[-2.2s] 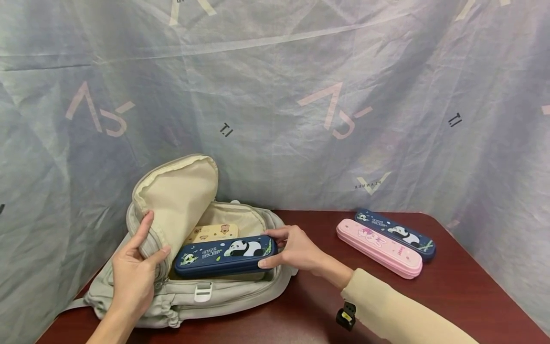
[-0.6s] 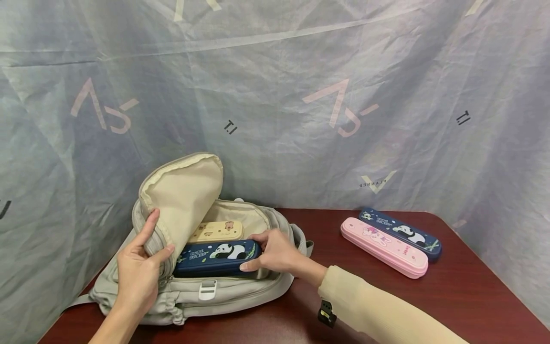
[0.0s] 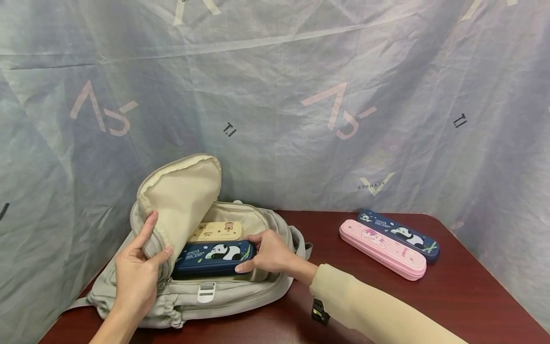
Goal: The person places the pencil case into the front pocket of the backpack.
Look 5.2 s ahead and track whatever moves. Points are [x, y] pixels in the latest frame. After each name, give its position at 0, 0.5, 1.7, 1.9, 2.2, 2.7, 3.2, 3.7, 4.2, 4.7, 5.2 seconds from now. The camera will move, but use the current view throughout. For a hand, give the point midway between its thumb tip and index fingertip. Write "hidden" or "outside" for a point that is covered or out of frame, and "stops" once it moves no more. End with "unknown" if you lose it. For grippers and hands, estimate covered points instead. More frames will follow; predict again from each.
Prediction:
right hand: [236, 257] [232, 258] [239, 256] [237, 257] [235, 257] [238, 255] [237, 254] [262, 244] [305, 246] [352, 251] [390, 253]

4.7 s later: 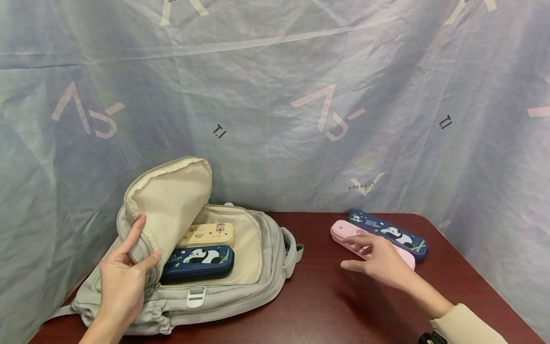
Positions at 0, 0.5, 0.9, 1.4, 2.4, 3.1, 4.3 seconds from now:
pink cartoon pencil case: [370, 245] [370, 245] [373, 248] [372, 248] [372, 256] [372, 260] [369, 262]
right hand: [343, 252] [379, 253] [396, 257] [399, 259] [398, 263] [403, 265] [406, 265]

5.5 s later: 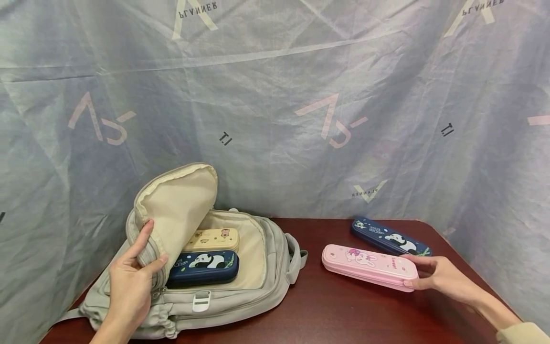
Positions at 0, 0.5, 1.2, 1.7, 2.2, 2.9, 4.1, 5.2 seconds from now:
pink cartoon pencil case: [370, 267] [366, 265] [359, 256] [350, 247] [331, 240] [295, 236] [243, 232] [226, 230]
right hand: [408, 269] [403, 266] [396, 255] [386, 248] [367, 241] [327, 236] [272, 230] [254, 228]

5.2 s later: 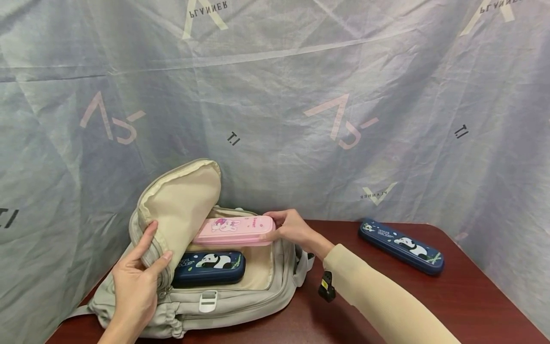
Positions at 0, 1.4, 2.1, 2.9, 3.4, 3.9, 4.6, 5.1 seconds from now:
pink cartoon pencil case: [233, 230] [225, 230] [223, 229] [222, 230] stops
right hand: [261, 229] [249, 226] [245, 225] [240, 227] [238, 227] [235, 227] [236, 228] [240, 228]

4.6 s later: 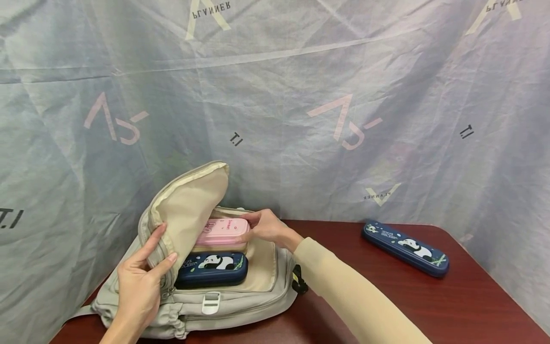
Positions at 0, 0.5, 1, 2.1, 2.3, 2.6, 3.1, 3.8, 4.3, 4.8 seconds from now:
right hand: [239, 229] [243, 229] [239, 230] [275, 232] [292, 238] [319, 245] [358, 259] [394, 272] [413, 277] [428, 275]

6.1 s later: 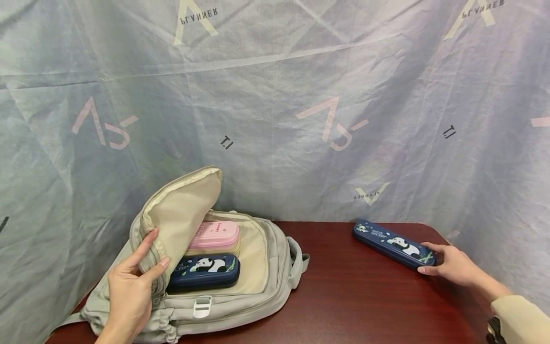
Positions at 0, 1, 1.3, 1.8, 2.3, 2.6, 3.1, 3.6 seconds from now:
navy panda pencil case: [394, 245] [390, 254] [386, 257] [384, 258] [383, 259] [382, 257] [382, 258] [378, 256]
right hand: [423, 257] [421, 263] [419, 263] [417, 264] [416, 265] [415, 263] [414, 261] [411, 258]

